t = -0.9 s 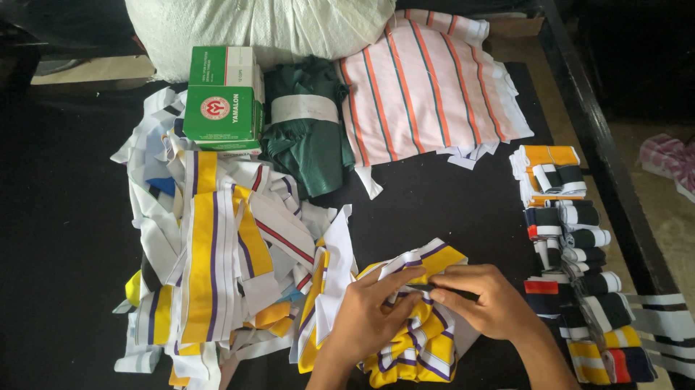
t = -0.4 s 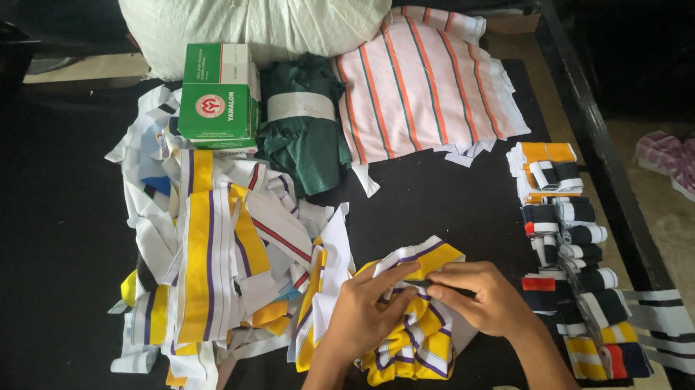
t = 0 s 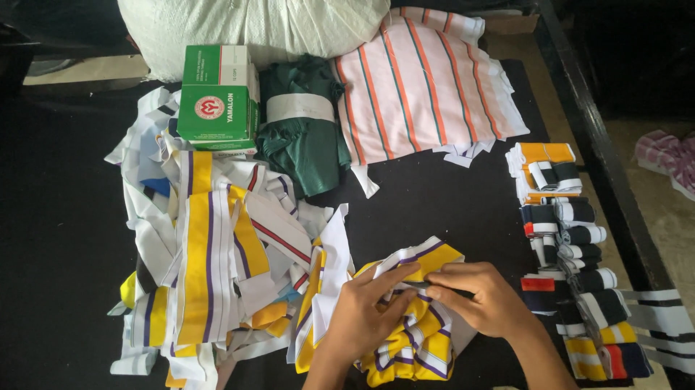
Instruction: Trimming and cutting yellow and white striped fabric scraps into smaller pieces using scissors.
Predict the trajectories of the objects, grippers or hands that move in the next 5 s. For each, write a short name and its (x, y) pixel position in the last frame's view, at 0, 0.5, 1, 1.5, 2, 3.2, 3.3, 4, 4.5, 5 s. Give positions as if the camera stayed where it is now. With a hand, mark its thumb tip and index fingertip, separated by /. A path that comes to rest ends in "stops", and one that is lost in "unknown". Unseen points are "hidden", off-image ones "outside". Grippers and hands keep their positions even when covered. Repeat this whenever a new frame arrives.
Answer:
small thread snips: (437, 286) (433, 288) (433, 288) (446, 282) (453, 278) (444, 290) stops
left hand: (414, 296)/(417, 263) (417, 299)/(422, 265) (418, 300)/(422, 265) (400, 287)/(409, 261) (384, 269)/(394, 263) (410, 302)/(417, 279) (411, 302)/(417, 280) (411, 305)/(419, 281) (408, 305)/(416, 278) (408, 304)/(415, 276)
right hand: (430, 291)/(421, 284) (426, 295)/(418, 290) (426, 295)/(423, 296) (439, 294)/(425, 277) (447, 290)/(435, 277) (445, 299)/(430, 287) (444, 299)/(429, 287) stops

